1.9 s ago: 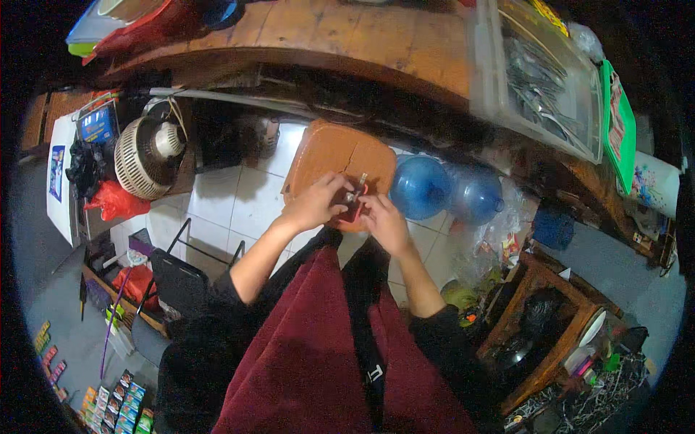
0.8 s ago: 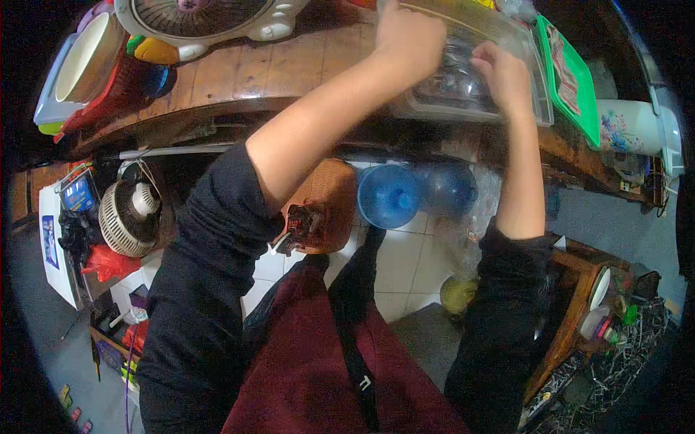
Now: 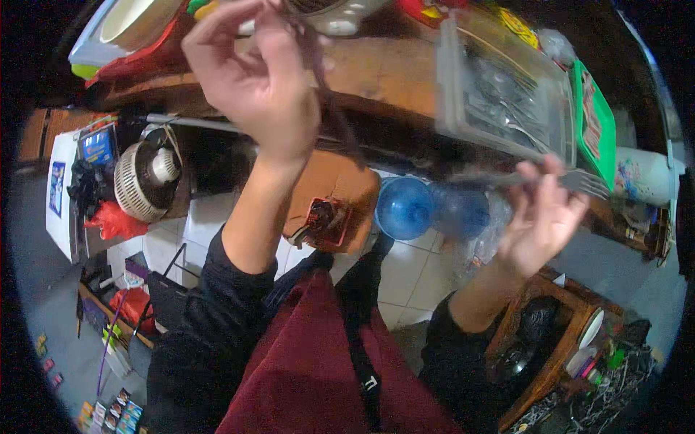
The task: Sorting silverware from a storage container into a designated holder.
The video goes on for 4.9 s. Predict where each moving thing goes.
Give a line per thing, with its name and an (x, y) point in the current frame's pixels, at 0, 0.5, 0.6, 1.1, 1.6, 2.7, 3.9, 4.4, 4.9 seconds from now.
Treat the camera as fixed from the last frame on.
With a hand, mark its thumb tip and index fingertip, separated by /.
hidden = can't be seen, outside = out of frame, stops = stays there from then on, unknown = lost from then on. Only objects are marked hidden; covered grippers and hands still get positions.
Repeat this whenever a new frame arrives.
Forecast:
metal utensil: (324, 87) (299, 209) (304, 219) hidden hidden hidden hidden hidden hidden
metal fork: (532, 180) (343, 214) (339, 218) hidden hidden hidden hidden hidden hidden
metal spoon: hidden hidden hidden hidden hidden hidden (297, 232) (316, 219) hidden
metal utensil: hidden hidden hidden hidden hidden hidden (354, 236) (333, 238) hidden
left hand: (272, 16)/(256, 5) (288, 179)/(282, 169) (291, 189)/(285, 179) (322, 234)/(326, 224) (323, 242)/(331, 226) (484, 70)/(476, 68) (297, 187)/(313, 178) (310, 191)/(309, 189) (332, 208)/(326, 205)
right hand: (551, 177)/(571, 167) (351, 204)/(352, 201) (347, 212)/(348, 209) (337, 235)/(339, 230) (342, 236)/(343, 230) (519, 115)/(518, 106) (361, 226)/(368, 223) (342, 234)/(338, 226) (343, 236)/(342, 228)

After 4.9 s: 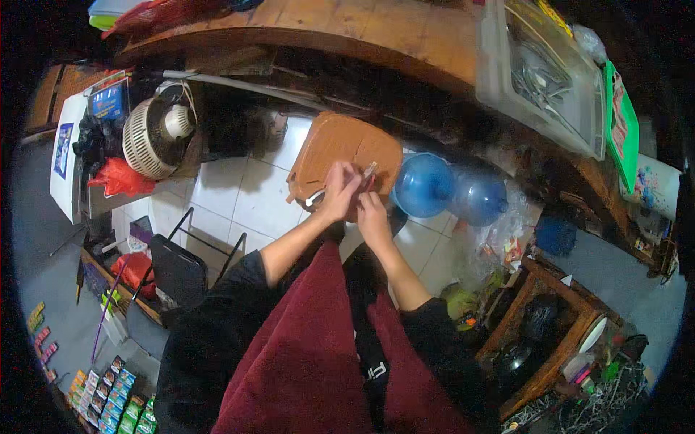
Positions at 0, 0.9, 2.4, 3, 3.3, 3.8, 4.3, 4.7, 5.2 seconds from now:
metal utensil: hidden hidden hidden hidden hidden hidden hidden (550, 57) (319, 93)
metal spoon: hidden hidden hidden hidden hidden hidden hidden (580, 95) (466, 223)
left hand: (354, 174)/(347, 170) (521, 51)/(514, 47) (330, 167)/(334, 160) (343, 193)/(350, 186) (390, 141)/(400, 125) (518, 25)/(514, 23) (517, 26)/(511, 16) (533, 7)/outside (283, 61)/(270, 56)
right hand: (361, 205)/(361, 196) (530, 83)/(537, 74) (399, 183)/(401, 181) (364, 202)/(368, 193) (462, 154)/(465, 136) (574, 116)/(567, 106) (532, 107)/(538, 95) (578, 86)/(584, 90) (464, 205)/(452, 181)

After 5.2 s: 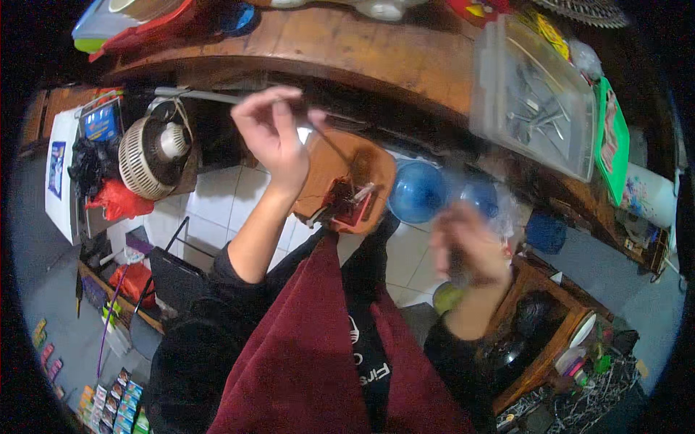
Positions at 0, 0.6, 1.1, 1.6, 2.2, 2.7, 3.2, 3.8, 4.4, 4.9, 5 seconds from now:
metal utensil: (320, 132) (343, 192) hidden hidden hidden hidden hidden hidden hidden hidden hidden
metal utensil: hidden hidden hidden hidden hidden (552, 105) (447, 209) hidden hidden hidden hidden
left hand: (283, 101)/(270, 95) (335, 189)/(332, 185) (342, 213)/(345, 203) (528, 74)/(530, 67) (507, 61)/(502, 61) (545, 51)/(545, 41) (326, 134)/(295, 113) (341, 199)/(342, 193) (338, 212)/(343, 204) (520, 94)/(532, 85) (538, 75)/(541, 64)
right hand: (454, 233)/(444, 208) (371, 214)/(368, 209) (365, 215)/(367, 206) (543, 125)/(540, 108) (527, 130)/(528, 116) (553, 111)/(560, 105) (483, 220)/(500, 220) (358, 217)/(351, 207) (364, 211)/(362, 199) (551, 114)/(555, 104) (531, 106)/(539, 95)

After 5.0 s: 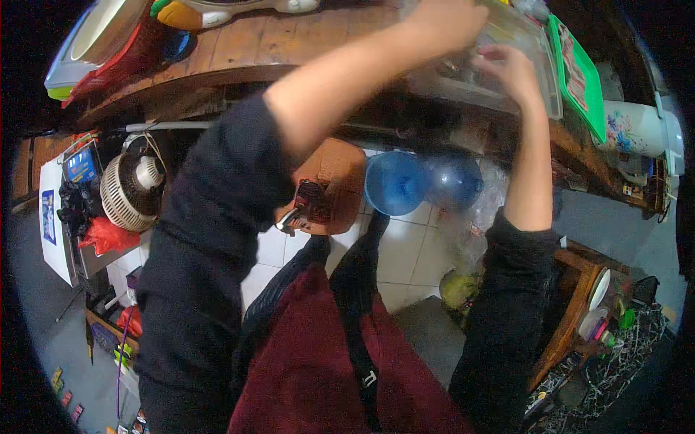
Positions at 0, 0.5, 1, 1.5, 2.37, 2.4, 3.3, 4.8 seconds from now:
metal utensil: hidden hidden (578, 170) (341, 206) hidden hidden hidden hidden
left hand: (473, 22)/(475, 12) (467, 13)/(464, 9) outside (261, 174)/(262, 169) (348, 125)/(350, 117) (365, 107)/(366, 97) (464, 7)/outside (307, 212)/(311, 201)
right hand: (481, 60)/(488, 49) (473, 71)/(482, 59) (572, 161)/(577, 171) (357, 198)/(359, 193) (466, 127)/(470, 120) (486, 101)/(490, 93) (542, 50)/(551, 52) (333, 226)/(325, 218)

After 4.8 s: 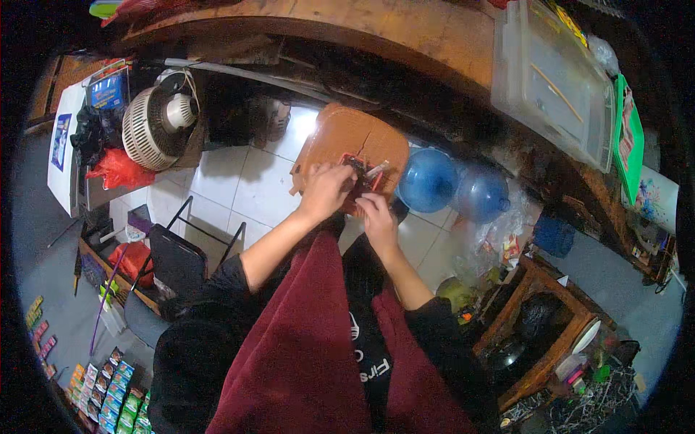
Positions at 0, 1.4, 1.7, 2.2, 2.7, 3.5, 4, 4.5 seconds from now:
red cutlery holder: (361, 186) (361, 186) (361, 186) (361, 186) (361, 186) (361, 186) (352, 182) (371, 198)
metal spoon: hidden hidden (572, 90) (327, 108) (342, 168) hidden hidden hidden
wooden chopstick: (556, 92) hidden (606, 117) (498, 217) (373, 208) hidden hidden hidden
left hand: (343, 189)/(350, 178) (531, 97)/(529, 87) (565, 40)/(561, 33) (281, 66)/(280, 60) (332, 161)/(334, 157) (336, 188)/(334, 177) (323, 158)/(333, 160) (346, 169)/(358, 176)
right hand: (365, 208)/(360, 199) (542, 85)/(547, 84) (628, 111)/(633, 108) (518, 245)/(523, 234) (381, 211)/(391, 210) (362, 198)/(363, 194) (360, 199)/(385, 171) (359, 216)/(390, 185)

